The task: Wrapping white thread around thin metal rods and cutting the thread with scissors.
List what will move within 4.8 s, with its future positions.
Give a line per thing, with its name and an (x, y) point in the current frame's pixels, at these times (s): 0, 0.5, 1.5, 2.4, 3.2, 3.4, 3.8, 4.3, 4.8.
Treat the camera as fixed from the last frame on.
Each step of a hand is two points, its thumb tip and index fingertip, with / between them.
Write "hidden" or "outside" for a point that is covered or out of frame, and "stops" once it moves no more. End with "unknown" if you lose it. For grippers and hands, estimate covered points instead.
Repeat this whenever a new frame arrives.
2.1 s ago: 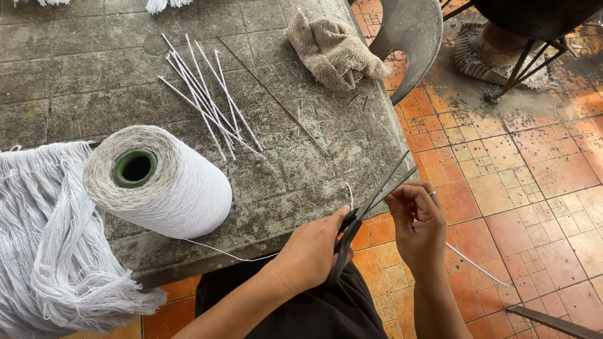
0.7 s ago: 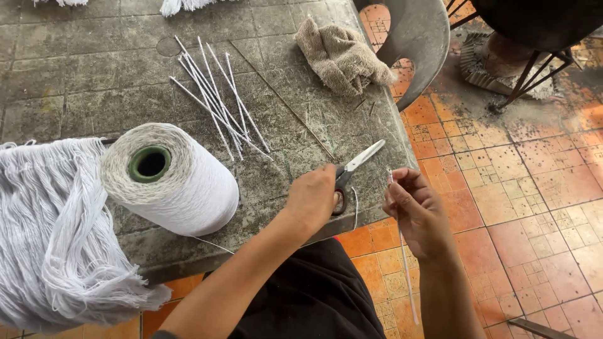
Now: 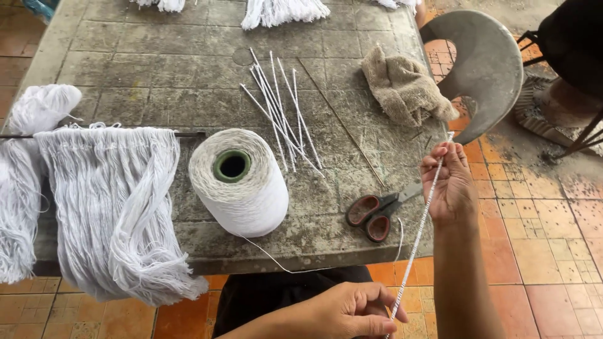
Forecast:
scissors with red and black handles: (391, 202) (391, 202) (391, 202) (391, 202) (391, 202) (391, 202) (398, 198) (422, 161) (426, 173)
rod fully wrapped in white thread: (419, 235) (294, 118) (296, 107) stops
thin metal rod: (341, 122) (341, 122) (341, 122) (341, 122) (341, 122) (341, 122) (341, 122) (341, 122) (379, 158)
white thread strand: (290, 271) (290, 271) (290, 271) (339, 264) (330, 269) (333, 245) (310, 201) (334, 184) (328, 197)
left hand: (394, 327)/(404, 320) (308, 157)/(320, 149) (368, 261)/(376, 254) (374, 293)/(388, 294) (344, 243)/(349, 249) (337, 232)/(344, 240) (321, 205)/(323, 212) (338, 205)/(340, 210) (328, 217)/(329, 223)
right hand: (451, 145)/(454, 147) (367, 199)/(365, 192) (364, 219)/(359, 212) (398, 271)/(388, 263) (338, 262)/(339, 267) (334, 260)/(334, 262) (351, 239)/(361, 223) (401, 182)/(405, 174) (387, 173)/(387, 178)

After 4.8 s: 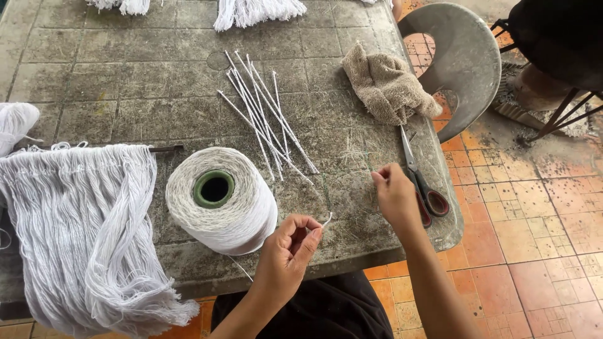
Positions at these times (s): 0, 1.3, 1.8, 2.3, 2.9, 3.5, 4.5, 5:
thin metal rod: (366, 161) (463, 289) (469, 299) (465, 298) (463, 298) (465, 306) (455, 310) (463, 294)
white thread strand: (318, 226) (252, 292) (250, 292) (246, 286) (245, 285) (247, 291) (338, 263) (251, 289)
left hand: (319, 233)/(320, 239) (342, 268)/(341, 270) (339, 268)/(338, 269) (331, 266)/(339, 260) (336, 280)/(338, 283) (342, 287)/(339, 295) (335, 254)/(327, 272) (346, 270)/(340, 284)
right hand: (374, 177)/(375, 182) (352, 274)/(346, 264) (355, 276)/(343, 266) (362, 278)/(344, 270) (364, 270)/(342, 265) (359, 274)/(341, 272) (363, 285)/(344, 284) (375, 281)/(358, 278)

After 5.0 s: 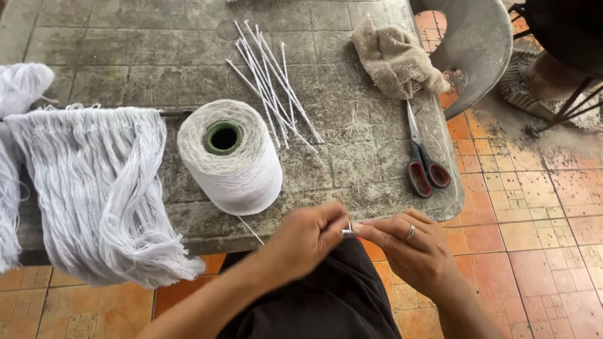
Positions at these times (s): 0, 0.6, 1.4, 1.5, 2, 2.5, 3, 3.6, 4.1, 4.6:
thin metal rod: (456, 226) (453, 222) (456, 223) (454, 221) (442, 219) (448, 221) (449, 216) (447, 222) (436, 215) (443, 206)
white thread strand: (256, 235) (266, 241) (264, 248) (263, 236) (248, 229) (346, 229) (348, 222) (280, 241) (278, 221) (262, 238)
left hand: (347, 221)/(341, 234) (357, 259)/(348, 275) (356, 261)/(348, 272) (357, 249)/(347, 263) (349, 217)/(344, 234) (344, 205)/(342, 222) (345, 209)/(338, 225) (356, 263)/(354, 273) (347, 246)/(338, 262) (352, 257)/(345, 268)
right hand: (374, 232)/(358, 226) (365, 232)/(355, 227) (374, 232)/(360, 227) (370, 236)/(358, 232) (364, 240)/(356, 234) (366, 246)/(353, 243) (361, 239)/(357, 237) (363, 234)/(372, 238) (363, 219)/(352, 216) (365, 221)/(355, 217)

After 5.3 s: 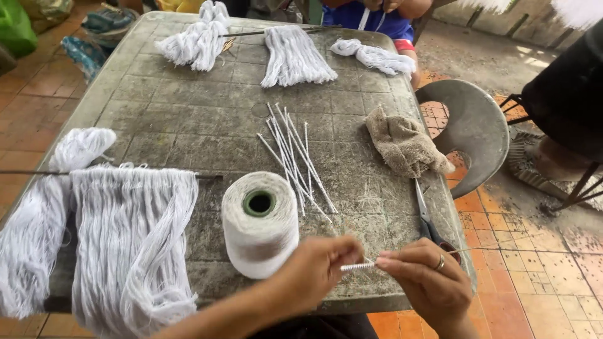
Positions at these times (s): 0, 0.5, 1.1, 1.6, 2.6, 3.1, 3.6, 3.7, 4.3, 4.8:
thin metal rod: (457, 251) (445, 247) (504, 237) (511, 254) (528, 291) (526, 279) (525, 267) (521, 290) (506, 276) (511, 276)
white thread strand: (366, 259) (370, 251) (362, 249) (361, 185) (341, 317) outside (272, 286) (336, 327) (334, 330) outside
left hand: (356, 256)/(363, 266) (369, 246)/(365, 258) (265, 274)/(270, 279) (308, 190)/(317, 199) (324, 156)/(327, 163) outside (184, 139)/(193, 103) (258, 129)/(283, 111) outside (284, 310)/(287, 292)
right hand: (379, 268)/(381, 262) (383, 275)/(372, 268) (478, 229)/(481, 226) (487, 250)/(480, 238) (481, 290)/(473, 279) unknown

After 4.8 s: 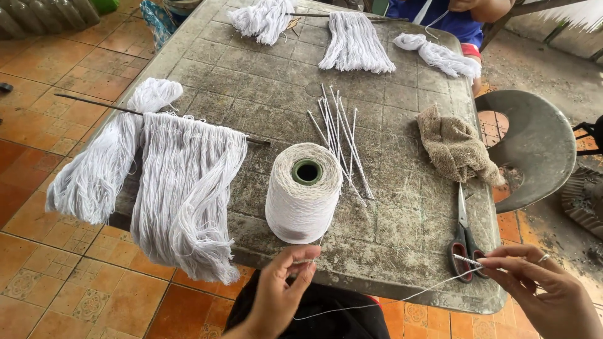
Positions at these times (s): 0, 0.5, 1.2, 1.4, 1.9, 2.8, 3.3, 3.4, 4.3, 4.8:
thin metal rod: (551, 286) (511, 272) (520, 279) (516, 276) (511, 277) (527, 267) (531, 280) (524, 277) (517, 265) (506, 275)
white thread strand: (358, 307) (369, 299) (310, 288) (295, 285) (292, 284) (339, 290) (278, 254) (321, 264) (275, 247) (266, 238)
left hand: (314, 268)/(320, 253) (353, 282)/(356, 285) unknown
right hand: (494, 277)/(482, 263) (442, 269)/(431, 262) (456, 269)/(444, 261) (453, 269)/(442, 262) (451, 270)/(440, 259) (460, 255)/(453, 245) (444, 248)/(442, 239) (434, 248)/(434, 237) (410, 266)/(408, 265) (406, 268)/(399, 265)

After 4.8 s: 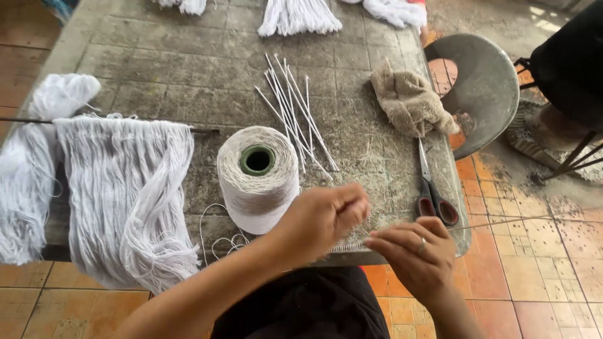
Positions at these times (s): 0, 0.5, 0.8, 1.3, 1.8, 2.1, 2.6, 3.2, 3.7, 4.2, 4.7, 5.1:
thin metal rod: (467, 227) (457, 231) (472, 217) (467, 225) (469, 229) (465, 225) (467, 229) (471, 237) (465, 223) (462, 218) (458, 214) (488, 210)
white thread strand: (224, 241) (361, 220) (243, 244) (235, 246) (205, 224) (290, 254) (287, 258) (377, 229) (275, 279) (275, 243) (328, 290) (361, 254)
left hand: (367, 214)/(359, 229) (358, 205)/(355, 222) (374, 247)/(358, 257) (370, 233)/(361, 246) (371, 213)/(360, 232) (383, 274)/(371, 280) (384, 264)/(371, 267) (372, 220)/(371, 227) (370, 225)/(368, 241) (379, 251)/(370, 264) (371, 240)/(367, 258) (358, 258)/(368, 214)
right hand: (375, 239)/(368, 238) (374, 239)/(369, 239) (373, 232)/(364, 228) (381, 238)/(374, 240) (383, 243)/(380, 239) (388, 234)/(383, 233) (390, 241)/(385, 237) (390, 248)/(390, 245) (389, 234)/(389, 232) (392, 227)/(392, 224) (394, 224)/(394, 218) (434, 215)/(437, 206)

